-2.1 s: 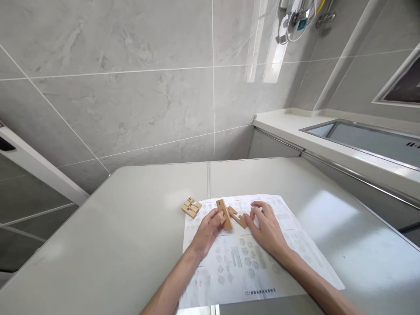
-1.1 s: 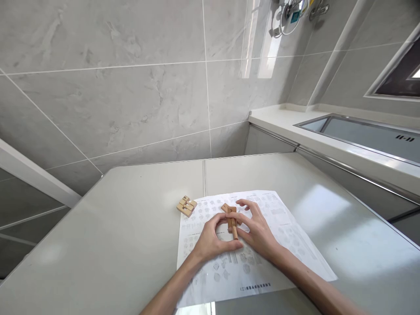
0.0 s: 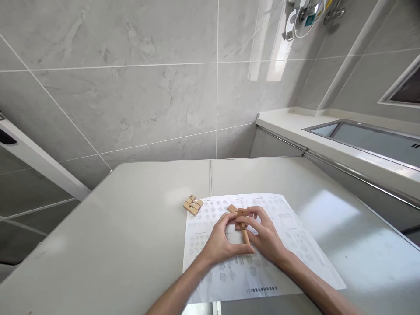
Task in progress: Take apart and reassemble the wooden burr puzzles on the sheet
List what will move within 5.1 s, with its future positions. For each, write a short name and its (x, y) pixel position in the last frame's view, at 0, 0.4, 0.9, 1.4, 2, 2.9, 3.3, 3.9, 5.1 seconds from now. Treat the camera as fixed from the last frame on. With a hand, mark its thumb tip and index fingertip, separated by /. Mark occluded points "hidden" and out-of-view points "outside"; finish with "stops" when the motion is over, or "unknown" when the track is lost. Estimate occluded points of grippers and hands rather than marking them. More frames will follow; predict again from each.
brown wooden slat with oval slot: (244, 233) (238, 214) (241, 228) (241, 228) (240, 226) (239, 225) (227, 217) (223, 220) (231, 235)
brown notched wooden slat: (241, 219) (251, 224) (251, 222) (250, 221) (249, 221) (250, 219) (258, 207) (254, 213) (247, 223)
brown C-shaped wooden slat: (233, 210) (233, 210) (233, 210) (233, 210) (233, 210) (233, 210) (233, 210) (233, 210) (239, 228)
left hand: (257, 252)/(244, 218) (240, 220)/(244, 214) (240, 219)/(243, 225) (241, 223)/(242, 219) (239, 223)/(240, 220) (237, 222)/(239, 218) (229, 211)/(226, 209) (226, 218)/(222, 207) (243, 241)/(242, 215)
right hand: (245, 224)/(236, 224) (241, 224)/(236, 216) (249, 221)/(241, 219) (249, 220)/(241, 218) (248, 220)/(241, 220) (250, 217)/(242, 218) (256, 203)/(264, 218) (251, 206)/(253, 218) (243, 215)/(242, 214)

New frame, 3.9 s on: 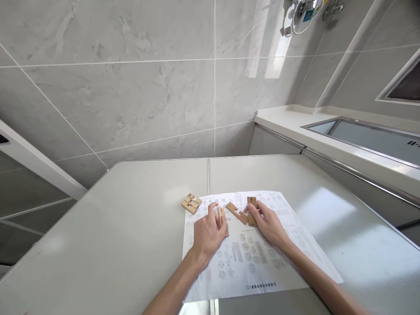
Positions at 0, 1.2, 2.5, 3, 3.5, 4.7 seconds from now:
brown wooden slat with oval slot: (221, 218) (228, 233) (228, 233) (193, 245) (187, 233) (179, 234)
brown notched wooden slat: (252, 211) (245, 221) (236, 225) (200, 229) (192, 217) (188, 218)
brown C-shaped wooden slat: (237, 213) (236, 227) (232, 229) (196, 237) (189, 225) (183, 226)
left hand: (223, 216)/(220, 206) (241, 239)/(240, 213) (238, 238)/(234, 216) (205, 235)/(197, 220) (198, 224)/(185, 206) (171, 193)/(170, 196)
right hand: (249, 204)/(251, 216) (241, 213)/(240, 212) (241, 220)/(236, 221) (241, 220)/(236, 221) (241, 220)/(237, 223) (241, 221)/(237, 225)

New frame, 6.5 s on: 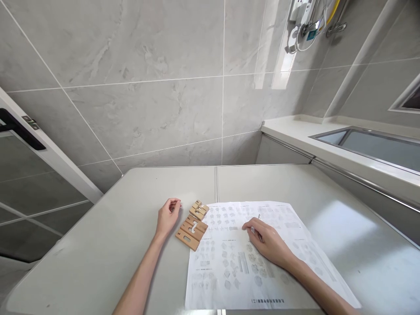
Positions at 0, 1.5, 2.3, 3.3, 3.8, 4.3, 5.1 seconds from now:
pale notched wooden block: (196, 214) (196, 214) (195, 210) (240, 235) (243, 240) (242, 226) (235, 219)
pale notched wooden block: (203, 207) (203, 207) (202, 205) (252, 232) (257, 240) (257, 243) (256, 235)
pale notched wooden block: (199, 210) (199, 210) (199, 208) (247, 234) (252, 243) stops
left hand: (180, 202)/(181, 203) (184, 203)/(184, 205) (204, 210)/(199, 199) (257, 247)/(253, 222) (261, 265)/(249, 230) (255, 240)/(243, 216) (245, 225)/(234, 209)
right hand: (250, 230)/(245, 234) (250, 229)/(245, 231) (249, 230)/(244, 232) (254, 220)/(252, 222) (256, 219)/(254, 221) (253, 239)/(256, 238) (255, 252)/(255, 241)

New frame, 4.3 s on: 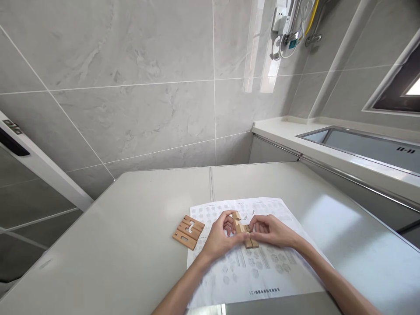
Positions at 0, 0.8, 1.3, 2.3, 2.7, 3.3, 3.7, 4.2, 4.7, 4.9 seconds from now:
pale notched wooden block: (238, 223) (231, 217) (231, 218) (238, 222) (240, 225) (241, 227) (242, 226) (242, 228) (232, 217) (231, 217)
pale notched wooden block: (253, 238) (252, 231) (251, 217) (241, 223) (240, 222) (242, 223) (242, 224) (241, 224) (231, 214) (230, 212)
left hand: (250, 234)/(238, 213) (240, 221)/(229, 207) (241, 223)/(229, 207) (247, 235)/(238, 211) (251, 240)/(242, 214) (240, 221)/(243, 218) (249, 230)/(244, 219) (254, 244)/(246, 220) (243, 223)/(231, 208) (241, 222)/(230, 208)
right hand: (249, 235)/(252, 234) (250, 247)/(251, 237) (255, 222)/(254, 221) (248, 220)/(244, 223) (248, 219)/(244, 221) (248, 220)/(245, 223) (248, 218)/(246, 223) (248, 218)/(246, 224) (244, 227)/(247, 227) (247, 246)/(253, 236)

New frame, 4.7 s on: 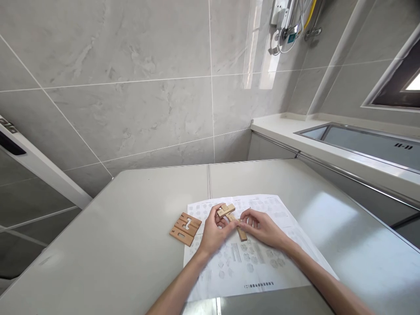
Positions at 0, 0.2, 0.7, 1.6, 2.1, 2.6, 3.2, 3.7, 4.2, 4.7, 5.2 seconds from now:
pale notched wooden block: (228, 214) (227, 214) (231, 218) (235, 224) (234, 224) (236, 223) (239, 224) (260, 198) (273, 196) stops
pale notched wooden block: (226, 211) (226, 210) (227, 213) (232, 217) (231, 218) (232, 217) (237, 222) (260, 197) (273, 196) stops
pale notched wooden block: (241, 232) (242, 230) (242, 218) (241, 219) (240, 222) (239, 220) (240, 224) (261, 199) (273, 196) stops
left hand: (238, 220)/(227, 205) (237, 219)/(226, 206) (240, 223)/(229, 207) (245, 233)/(235, 210) (247, 237)/(238, 212) (246, 234)/(236, 209) (247, 239)/(240, 210) (236, 223)/(233, 213) (235, 224)/(235, 216) (235, 225)/(237, 219) (218, 217)/(221, 208)
right hand: (240, 224)/(243, 224) (242, 242)/(248, 232) (243, 222)/(237, 216) (243, 221)/(239, 218) (242, 225)/(237, 222) (243, 216)/(238, 215) (244, 216)/(251, 231) (260, 199)/(263, 204) (271, 194)/(273, 198) (253, 202)/(257, 210) (248, 206)/(250, 214)

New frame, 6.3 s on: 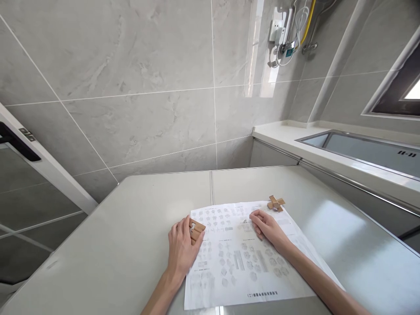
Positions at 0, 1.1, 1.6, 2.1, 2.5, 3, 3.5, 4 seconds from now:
brown wooden slat with oval slot: (188, 241) (194, 237) (233, 240) (228, 238) (227, 238) (228, 232) (226, 224) (231, 226)
brown notched wooden slat: (197, 226) (203, 224) (244, 235) (245, 234) (244, 235) (245, 234) (248, 237) (245, 242)
brown C-shaped wooden slat: (194, 234) (200, 232) (239, 239) stops
left hand: (200, 231)/(191, 215) (206, 233)/(198, 215) (248, 254)/(243, 220) (240, 261)/(230, 228) (239, 260)/(231, 227) (239, 244)/(231, 218) (219, 215)/(234, 219) (226, 222)/(237, 226)
right hand: (249, 213)/(252, 222) (248, 213)/(252, 222) (248, 213)/(251, 221) (246, 221)/(248, 226) (248, 243)/(247, 237) (244, 248)/(245, 238) (262, 247)/(249, 240) (255, 261)/(245, 245)

